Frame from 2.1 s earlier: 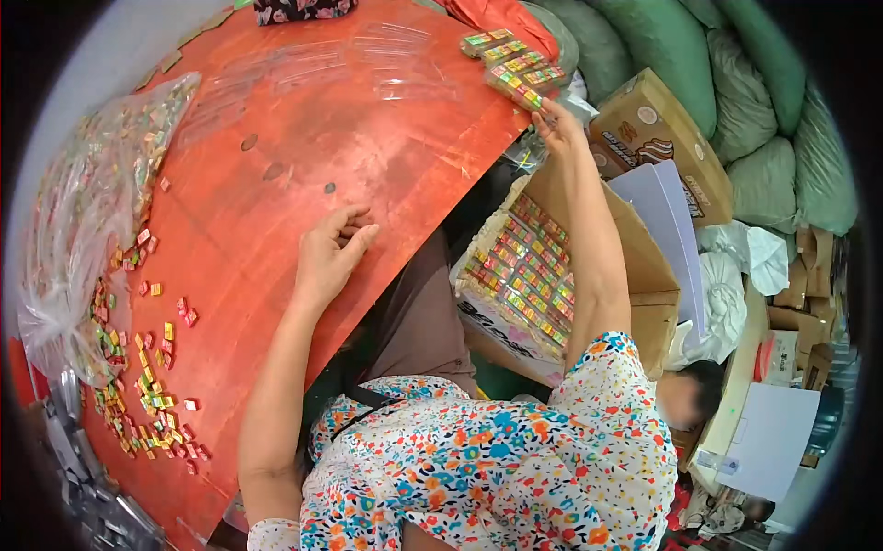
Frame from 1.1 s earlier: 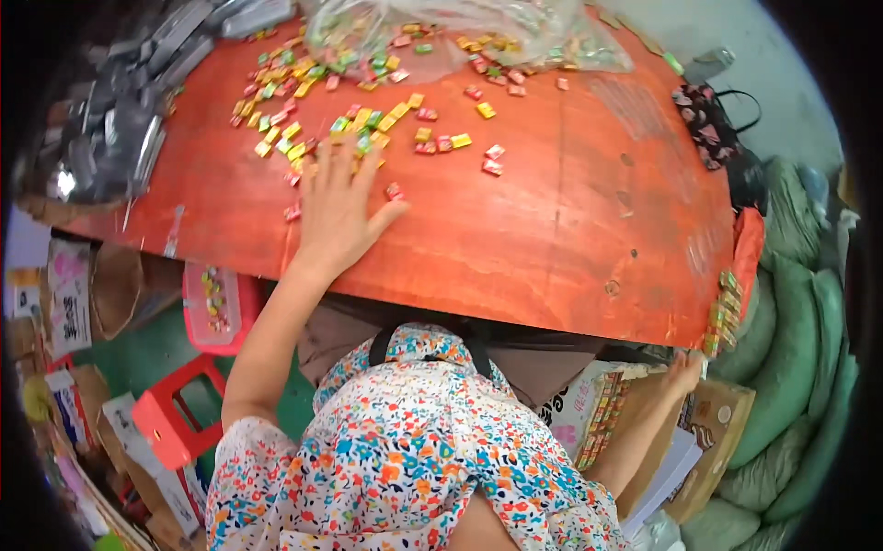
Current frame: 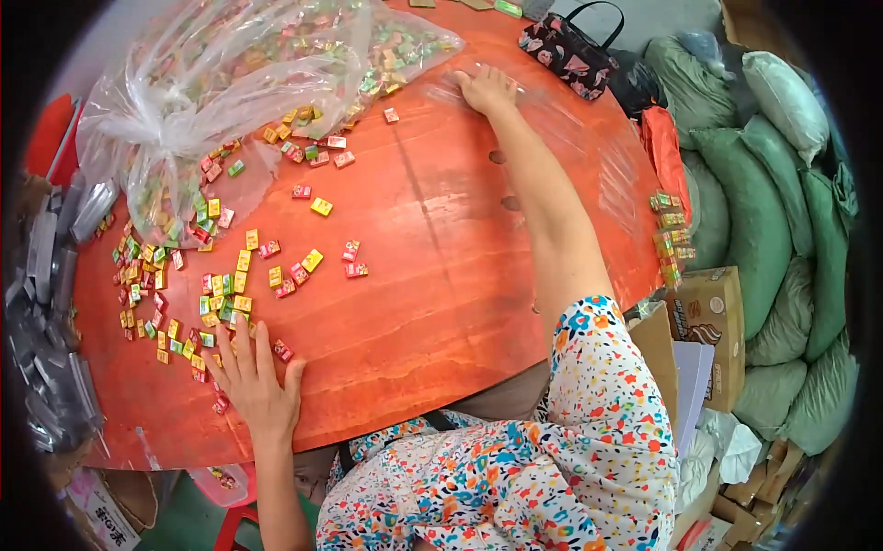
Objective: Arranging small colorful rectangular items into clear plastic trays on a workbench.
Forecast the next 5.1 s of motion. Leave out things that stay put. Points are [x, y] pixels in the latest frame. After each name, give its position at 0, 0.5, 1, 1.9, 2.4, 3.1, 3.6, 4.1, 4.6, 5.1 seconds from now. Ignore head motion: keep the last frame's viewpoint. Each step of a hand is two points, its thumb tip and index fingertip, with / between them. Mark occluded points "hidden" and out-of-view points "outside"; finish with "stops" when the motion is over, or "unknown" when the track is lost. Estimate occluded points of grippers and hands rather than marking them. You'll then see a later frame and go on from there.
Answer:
clear plastic tray: hidden hidden [463, 329] [463, 329] [450, 361] hidden hidden [437, 390] stops
clear plastic tray: [455, 96] [432, 202] [448, 237] [448, 237] [454, 265] [452, 283] stops
clear plastic tray: [476, 85] [435, 163] [452, 202] [452, 202] [462, 228] [452, 246] stops
small red candy box: hidden hidden hidden hidden hidden hidden [317, 357] [317, 357] [317, 357] [322, 391]
small green candy box: hidden hidden hidden hidden hidden hidden [343, 316] [354, 338] [361, 316] hidden
left hand: [298, 358]/[258, 324] [298, 355]/[262, 323] [294, 356]/[258, 324] [291, 343]/[258, 313] [431, 359]/[422, 328] [290, 377]/[233, 355] [293, 390]/[245, 358] [304, 391]/[278, 374] [311, 382]/[288, 367] [294, 378]/[277, 378]
right hand: [455, 70]/[487, 64] [413, 136]/[444, 109] [480, 101]/[493, 81] [458, 166]/[451, 143] [433, 232]/[430, 182] [238, 328]/[211, 295] [344, 298]/[322, 256] [363, 340]/[350, 325] [376, 324]/[363, 306] [338, 367]/[330, 354]

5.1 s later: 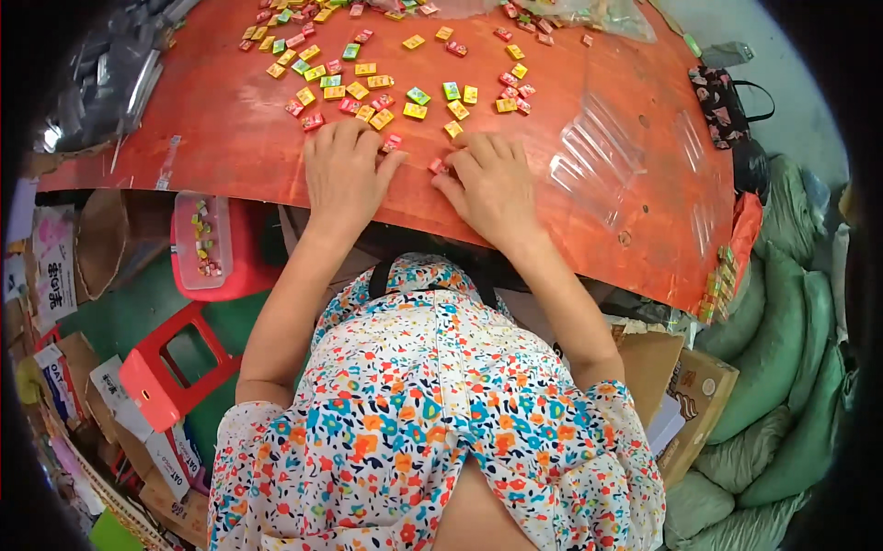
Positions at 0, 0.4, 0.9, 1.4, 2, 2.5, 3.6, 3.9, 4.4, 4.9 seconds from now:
small yellow candy box: [453, 129] [451, 129] [457, 169] [459, 178] stops
small yellow candy box: [414, 110] [420, 136] [428, 173] stops
small green candy box: [418, 95] [418, 95] [418, 95] [421, 130] [425, 173] [413, 175] stops
small green candy box: [451, 91] [451, 91] [451, 91] [444, 83] [482, 168] [476, 174] stops
small green candy box: hidden hidden hidden [489, 163] [490, 168] [491, 171] [513, 139] [483, 160] [515, 135] [515, 135]
left hand: [397, 155]/[381, 145] [420, 122]/[408, 107] [429, 189]/[423, 165] [425, 103]/[410, 91] [422, 183]/[418, 157] [379, 162]/[371, 144] [360, 111]/[354, 98] [399, 168]/[404, 135] [425, 185]/[416, 142] [415, 165]/[407, 134]
right hand: [445, 171]/[449, 154] [460, 141]/[467, 124] [459, 178]/[464, 152] [440, 90]/[444, 76] [476, 177]/[475, 151] [509, 167]/[505, 151] [380, 115]/[388, 92] [495, 147]/[480, 124] [503, 135]/[507, 114] [530, 40]/[531, 26]

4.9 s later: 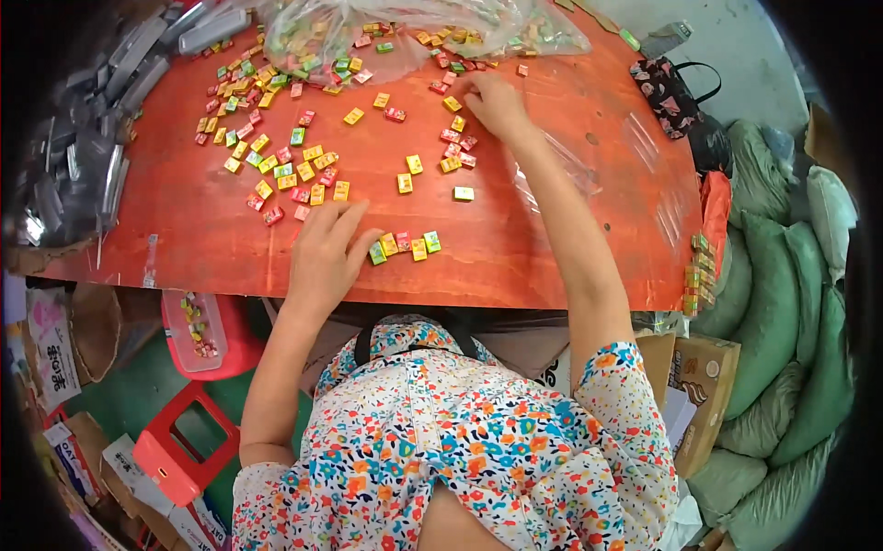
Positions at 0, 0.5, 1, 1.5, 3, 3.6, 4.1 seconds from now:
small red candy box: [403, 241] [403, 241] [403, 241] [403, 241] [504, 233] [545, 225] [547, 228]
small yellow candy box: [418, 249] [418, 249] [418, 249] [418, 249] [518, 238] [557, 230] [558, 234]
small yellow candy box: [388, 244] [388, 244] [388, 244] [388, 244] [490, 230] [533, 219] [535, 221]
small green candy box: [377, 252] [377, 252] [377, 252] [378, 250] [473, 228] [520, 215] hidden
small green candy box: [432, 241] [432, 241] [432, 241] [431, 239] [527, 238] [565, 234] hidden
left hand: [375, 239]/[362, 211] [406, 210]/[402, 180] [357, 254]/[355, 241] [377, 272]/[360, 243] [447, 248]/[448, 224] [505, 240]/[513, 203] [514, 261]/[518, 200]
right hand: [467, 82]/[466, 67] [420, 207]/[415, 199] [452, 221]/[456, 210] [452, 241]/[447, 216] [489, 251]/[491, 226] [554, 246]/[563, 225] [540, 258]/[560, 221]

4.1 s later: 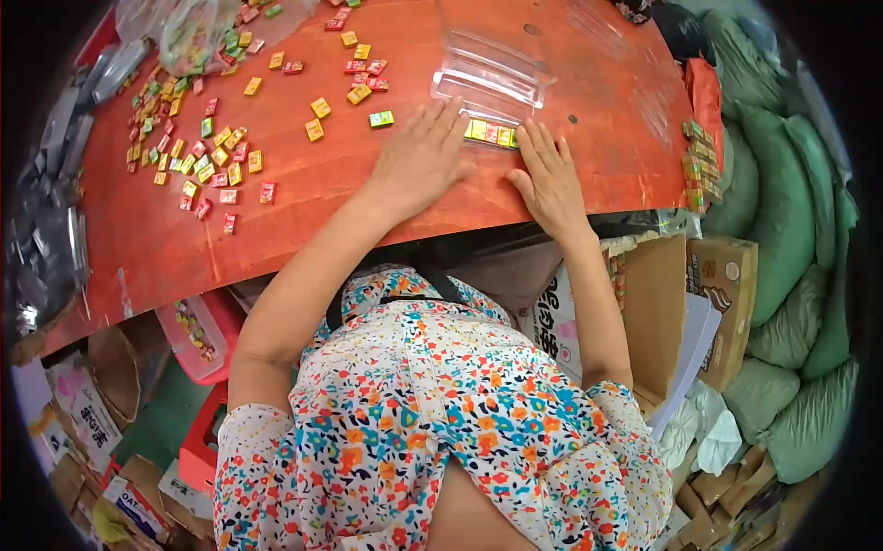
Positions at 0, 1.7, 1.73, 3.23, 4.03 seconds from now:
clear plastic tray: [490, 134] [490, 141] [489, 140] [462, 169] [462, 169]
small red candy box: [491, 134] [483, 141] [481, 141] [495, 159] [495, 159]
small yellow candy box: [505, 136] [496, 143] [495, 142] [507, 159] [507, 159]
small yellow candy box: [477, 129] [471, 140] [468, 139] [481, 160] [481, 160]
small green candy box: hidden [508, 144] [507, 144] [518, 159] [518, 159]
left hand: [470, 180]/[456, 113] [451, 160]/[455, 127] [451, 164]/[456, 128] [266, 230]/[215, 203] [244, 242]/[228, 227]

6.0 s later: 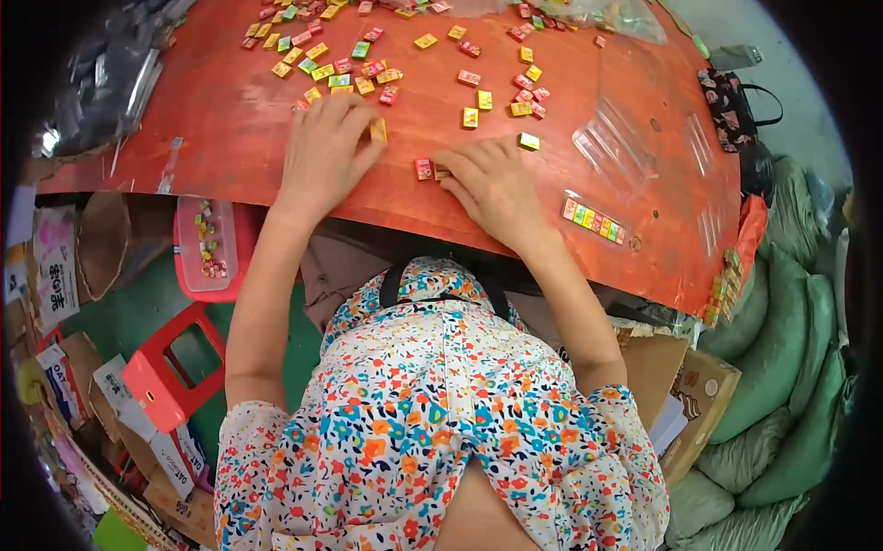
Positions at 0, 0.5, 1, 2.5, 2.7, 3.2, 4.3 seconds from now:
small green candy box: [528, 141] [526, 145] [469, 165] stops
small yellow candy box: [378, 132] [397, 148] [417, 164] stops
small yellow candy box: [470, 117] [471, 120] [386, 166] [402, 163] [402, 163] [402, 163] hidden
small green candy box: hidden hidden hidden hidden [571, 46] [481, 167] [480, 169]
left hand: [380, 123]/[377, 106] [453, 136]/[456, 110] [387, 161]/[387, 138] [415, 61]/[417, 53] [390, 109]/[388, 99] [378, 177]/[371, 160] [361, 116]/[361, 94]
right hand: [451, 176]/[446, 150] [536, 150]/[533, 130] [474, 174]/[479, 150] [537, 35]/[535, 20] [554, 43]/[559, 30] [481, 176]/[474, 147] [477, 182]/[475, 151]

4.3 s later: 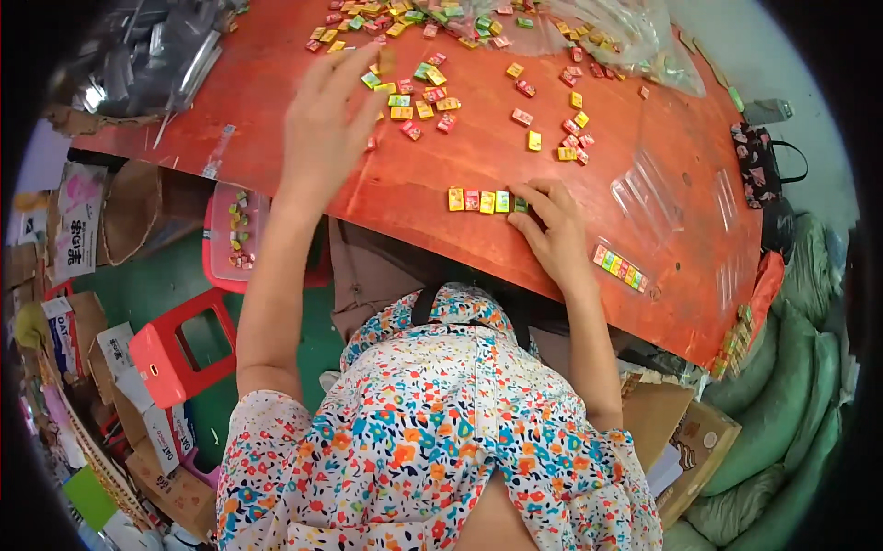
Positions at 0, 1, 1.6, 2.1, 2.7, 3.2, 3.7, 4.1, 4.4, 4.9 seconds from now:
clear plastic tray: [637, 208] [637, 208] [637, 208] [637, 208] [637, 208] [637, 208] [637, 208] [637, 208] [664, 221] [657, 223]
small green candy box: [502, 201] [502, 201] [502, 201] [502, 201] [502, 201] [502, 201] [494, 204] [640, 220] [644, 220] hidden
small red candy box: [472, 200] [472, 200] [472, 200] [472, 200] [472, 200] [472, 200] [465, 204] [626, 202] [632, 200] hidden
small yellow candy box: [487, 201] [487, 201] [487, 201] [487, 201] [487, 201] [487, 201] [485, 206] [639, 214] stops
small yellow candy box: [455, 198] [455, 198] [455, 198] [458, 195] [448, 198] [455, 197] [448, 205] [559, 192] [619, 189] hidden
small green candy box: [520, 205] [514, 195] [546, 92] stops
small green candy box: hidden [384, 99] [430, 197] [442, 199] [431, 203] [438, 200] [430, 208] hidden hidden hidden
small pink candy box: [521, 117] [521, 117] [521, 117] [521, 117] [521, 117] [521, 117] [604, 183] [649, 230] [652, 229] hidden
left hand: [411, 138]/[412, 116] [397, 87]/[398, 68] [429, 208]/[437, 177] [451, 215]/[450, 179] [454, 216]/[454, 180] [452, 218]/[449, 180] [466, 213]/[467, 182] [594, 198]/[598, 181] [610, 199]/[623, 187] [590, 240]/[615, 176]
right hand: [511, 214]/[512, 184] [504, 210]/[509, 173] [537, 144]/[540, 114] [518, 117]/[521, 93] [530, 192]/[535, 167] [546, 186]/[549, 163] [509, 211]/[512, 178] [611, 227]/[623, 209] [629, 229]/[642, 215] [607, 244]/[631, 213]

